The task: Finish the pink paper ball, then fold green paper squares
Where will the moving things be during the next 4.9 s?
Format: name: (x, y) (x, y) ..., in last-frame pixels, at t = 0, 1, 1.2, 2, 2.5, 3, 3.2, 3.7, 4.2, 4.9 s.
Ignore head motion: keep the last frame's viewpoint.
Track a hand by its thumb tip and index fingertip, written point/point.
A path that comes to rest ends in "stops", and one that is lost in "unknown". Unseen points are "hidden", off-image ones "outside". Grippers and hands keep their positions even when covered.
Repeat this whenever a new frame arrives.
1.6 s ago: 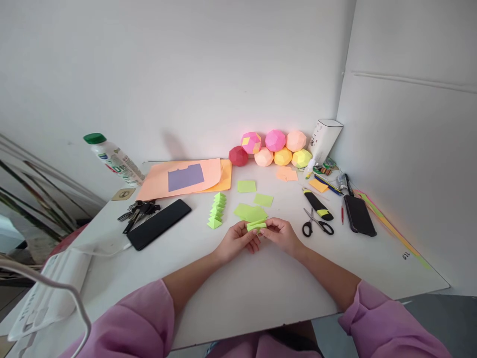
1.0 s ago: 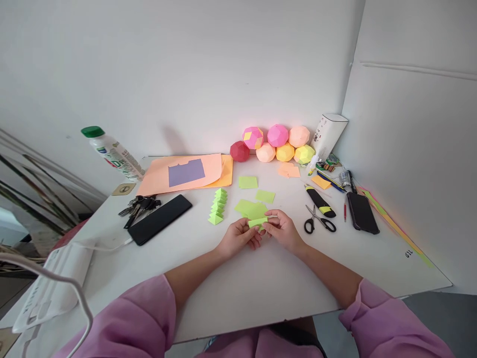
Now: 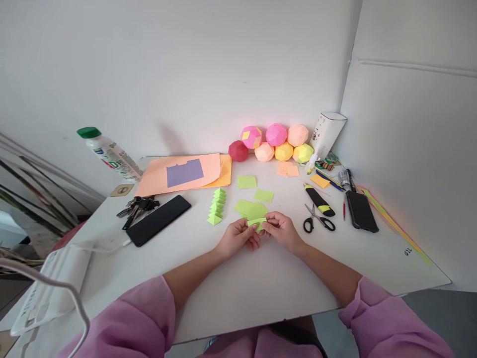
green paper square: (256, 222) (256, 224) (255, 224) (255, 225) (255, 226) (258, 224) (267, 216) (262, 222) (261, 227) (260, 226)
left hand: (259, 225)/(254, 231) (262, 230)/(258, 236) (261, 230)/(256, 236) (262, 230)/(254, 236) (261, 232)/(255, 235) (260, 232)/(253, 233) (256, 225)/(250, 229) (253, 222)/(257, 224) stops
right hand: (261, 223)/(263, 221) (261, 224)/(263, 222) (261, 224)/(263, 223) (264, 230)/(261, 218) (258, 235)/(256, 224) (263, 230)/(262, 218) (270, 222)/(269, 211) (263, 225)/(261, 225) (263, 228)/(258, 228) (264, 228)/(258, 222)

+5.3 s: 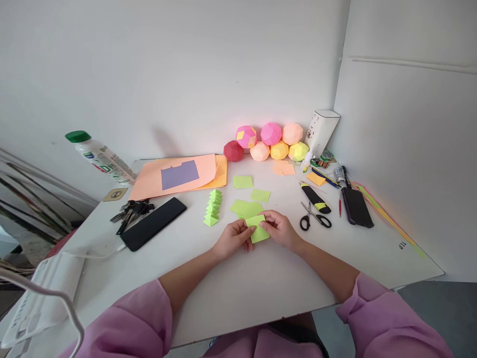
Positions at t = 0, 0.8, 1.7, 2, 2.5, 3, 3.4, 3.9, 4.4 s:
green paper square: (257, 229) (253, 221) (253, 220) (252, 220) (251, 221) (252, 222) (253, 223) (253, 224) (255, 219)
right hand: (261, 222)/(258, 218) (257, 228)/(259, 229) (258, 224)/(260, 225) (258, 224)/(260, 223) (258, 225)/(260, 223) (256, 225)/(259, 230) (256, 229)/(258, 232) (261, 233)/(260, 231) (261, 227)/(264, 227)

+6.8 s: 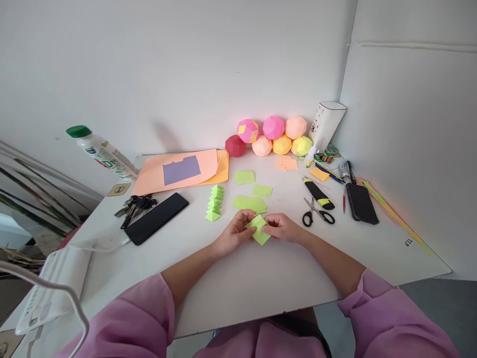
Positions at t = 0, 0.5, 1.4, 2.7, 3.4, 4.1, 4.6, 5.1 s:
left hand: (256, 228)/(257, 217) (257, 234)/(264, 218) (259, 230)/(265, 223) (260, 229)/(259, 229) (258, 225)/(256, 225) (255, 222)/(252, 225) (255, 222)/(253, 223) (253, 221)/(248, 226)
right hand: (262, 229)/(271, 232) (262, 229)/(269, 233) (260, 224)/(261, 221) (260, 225)/(258, 225) (260, 225)/(255, 225) (260, 226)/(255, 227) (259, 226)/(257, 228) (260, 226)/(259, 229)

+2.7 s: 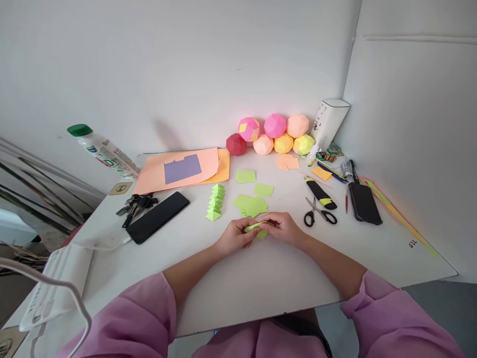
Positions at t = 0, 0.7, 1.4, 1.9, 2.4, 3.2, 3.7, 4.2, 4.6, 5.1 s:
left hand: (261, 228)/(260, 229) (259, 224)/(257, 224) (256, 222)/(253, 225) (256, 222)/(254, 223) (254, 221)/(249, 226) (258, 223)/(253, 227) (253, 215)/(250, 221) (253, 219)/(249, 212) (253, 222)/(249, 219) (256, 226)/(258, 214)

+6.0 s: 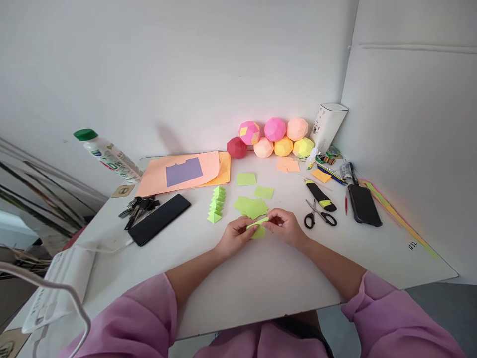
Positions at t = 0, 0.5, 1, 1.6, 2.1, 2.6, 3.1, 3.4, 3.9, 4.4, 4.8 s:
green paper square: (258, 227) (258, 228) (258, 230) (259, 230) (258, 228) (257, 232) (257, 232) (258, 234) stops
left hand: (258, 226)/(261, 226) (260, 227)/(260, 231) (260, 228)/(257, 233) (258, 227)/(255, 233) (258, 226)/(255, 227) (257, 224)/(259, 226) (257, 225)/(258, 225) (258, 225)/(257, 226) (259, 228)/(255, 230) (254, 224)/(248, 227) (258, 228)/(256, 229)
right hand: (263, 224)/(268, 222) (262, 224)/(265, 224) (262, 224)/(267, 226) (267, 219)/(266, 225) (263, 223)/(261, 224) (261, 225)/(259, 226) (261, 225)/(259, 226) (260, 226)/(260, 228) (259, 230)/(257, 231) (261, 227)/(260, 228) (261, 228)/(261, 230)

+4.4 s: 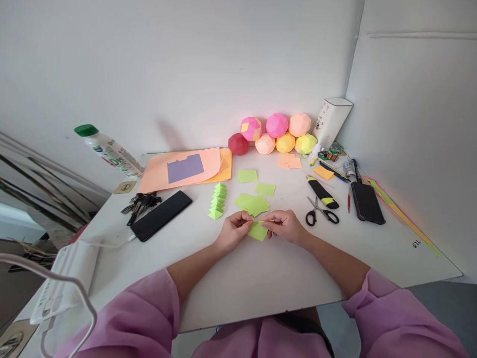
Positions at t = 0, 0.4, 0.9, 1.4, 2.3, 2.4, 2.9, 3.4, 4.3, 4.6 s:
green paper square: (258, 231) (259, 234) (257, 232) (256, 229) (261, 222) (260, 227) (258, 217) (254, 220) stops
left hand: (255, 222)/(249, 225) (259, 226)/(256, 227) (259, 226)/(252, 227) (255, 220)/(251, 223) (259, 222)/(254, 218) (258, 221)/(254, 220) (256, 214)/(255, 224) (254, 216)/(257, 226) (254, 217)/(259, 218) (254, 217)/(259, 224)
right hand: (262, 225)/(261, 226) (261, 226)/(262, 228) (270, 224)/(269, 226) (263, 222)/(263, 228) (263, 222)/(266, 225) (262, 226)/(265, 226) (268, 218)/(267, 220) (263, 227)/(260, 231) (259, 236)/(258, 227) (260, 239)/(257, 228)

